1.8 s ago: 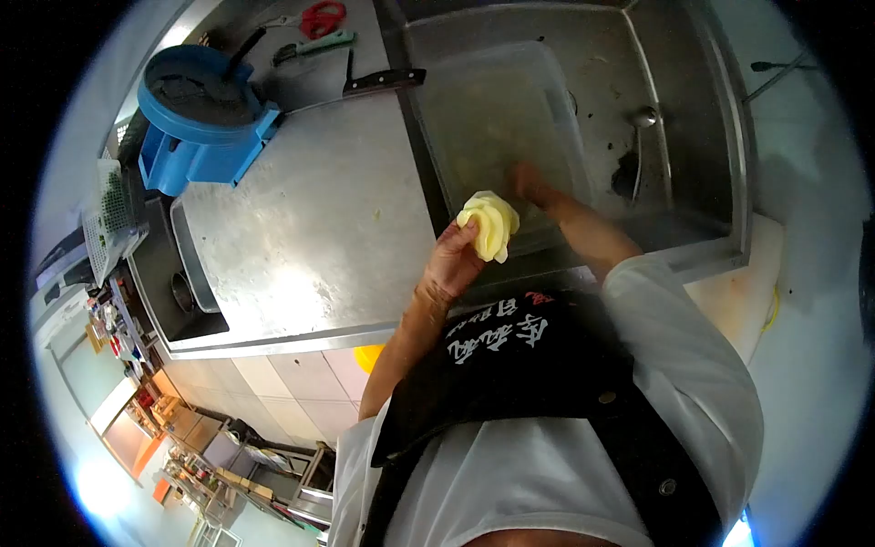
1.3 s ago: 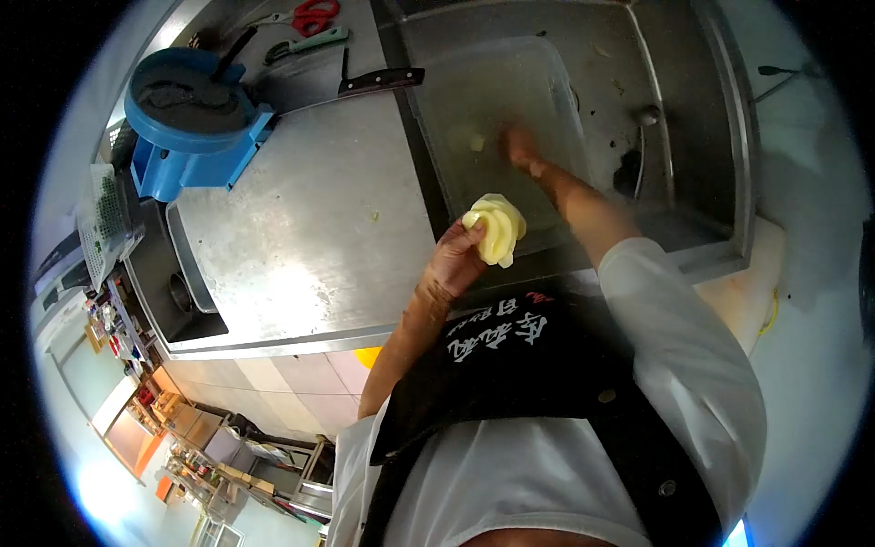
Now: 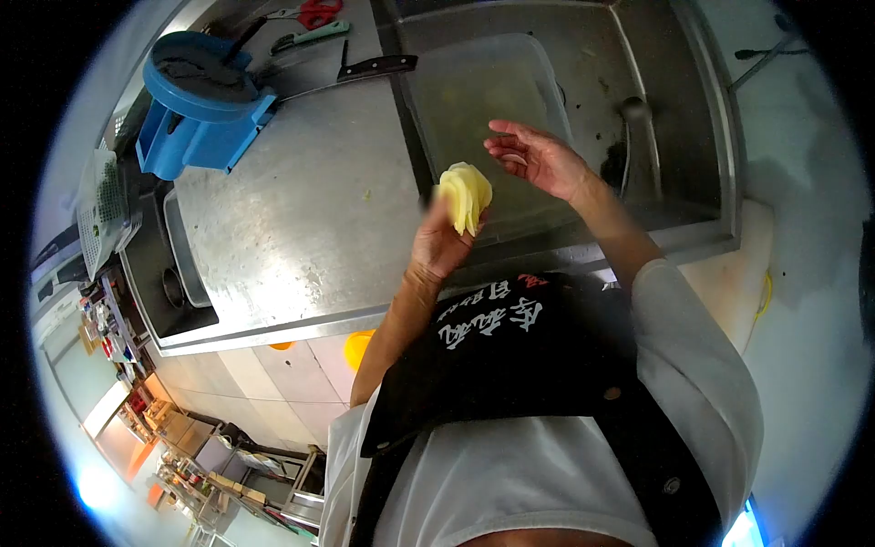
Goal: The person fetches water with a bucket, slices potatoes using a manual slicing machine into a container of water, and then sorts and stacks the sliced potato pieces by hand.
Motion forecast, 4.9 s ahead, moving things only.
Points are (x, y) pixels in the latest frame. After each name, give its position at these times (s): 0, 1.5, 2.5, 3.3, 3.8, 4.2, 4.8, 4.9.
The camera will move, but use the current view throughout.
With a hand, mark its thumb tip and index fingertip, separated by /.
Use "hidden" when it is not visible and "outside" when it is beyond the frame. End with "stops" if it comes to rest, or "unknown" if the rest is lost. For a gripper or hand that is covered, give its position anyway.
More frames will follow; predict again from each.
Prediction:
stack of yellow potato slices: (465, 196) (485, 205) (483, 214) (447, 218) (466, 214) (448, 213) (427, 208) (425, 213)
left hand: (443, 195)/(465, 184) (470, 198)/(484, 187) (464, 209)/(482, 194) (424, 216)/(445, 198) (449, 210)/(463, 194) (423, 207)/(445, 192) (400, 207)/(420, 187) (400, 212)/(419, 192)
right hand: (516, 131)/(489, 132) (493, 169)/(486, 169) (505, 201)/(503, 194) (492, 184)/(483, 180) (494, 176)/(483, 171) (478, 125)/(481, 104) (477, 224)/(474, 214) (483, 215)/(480, 211)

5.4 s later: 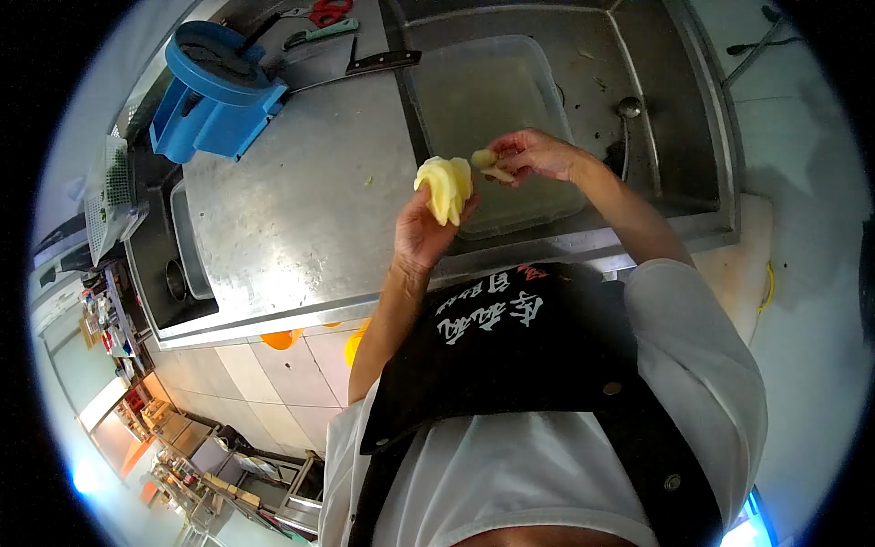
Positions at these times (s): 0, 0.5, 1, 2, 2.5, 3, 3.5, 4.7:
stack of yellow potato slices: (446, 187) (448, 176) (456, 174) (453, 182) (444, 171) (455, 181) (479, 191) (479, 184)
left hand: (424, 183)/(443, 166) (429, 173)/(446, 158) (440, 172)/(454, 160) (435, 179)/(449, 167) (425, 169)/(439, 156) (436, 175)/(452, 164) (463, 181)/(480, 172) (460, 174)/(480, 168)
right hand: (499, 165)/(485, 160) (493, 173)/(471, 152) (488, 162)/(478, 140) (489, 153)/(488, 161) (499, 138)/(492, 135) (489, 179)/(492, 183) (487, 165)/(507, 178) (501, 182)/(497, 189)

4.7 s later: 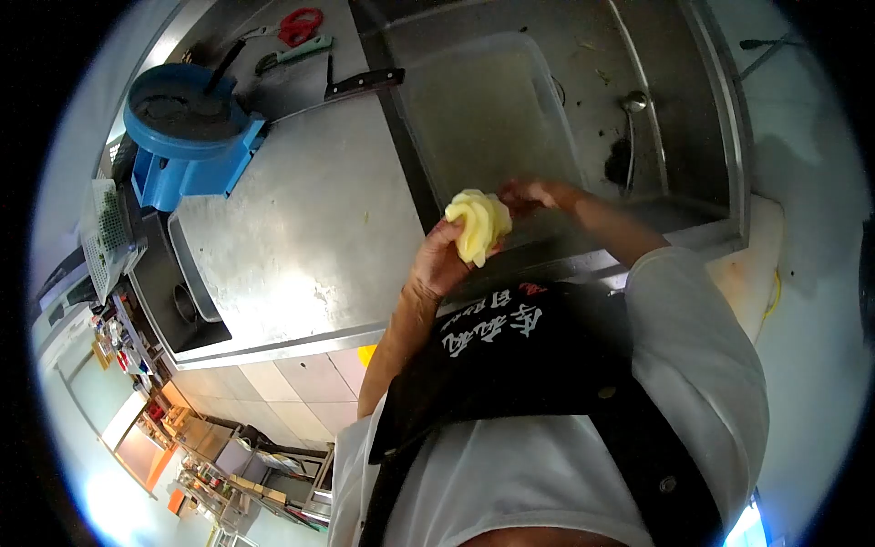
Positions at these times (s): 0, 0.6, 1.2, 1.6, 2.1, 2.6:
stack of yellow potato slices: (479, 224) (451, 235) (443, 246) (444, 273) (423, 291) (326, 325)
small potato scrap: hidden (498, 169) (483, 230) (482, 247) (480, 270) (380, 308)
left hand: (457, 219)/(479, 202) (424, 242)/(448, 214) (427, 261)/(451, 232) (426, 276)/(444, 246) (406, 298)/(421, 261) (309, 332)/(324, 301)
right hand: (503, 195)/(499, 200) (499, 167)/(476, 158) (487, 221)/(465, 205) (481, 234)/(468, 214) (475, 250)/(463, 242) (346, 283)/(354, 277)

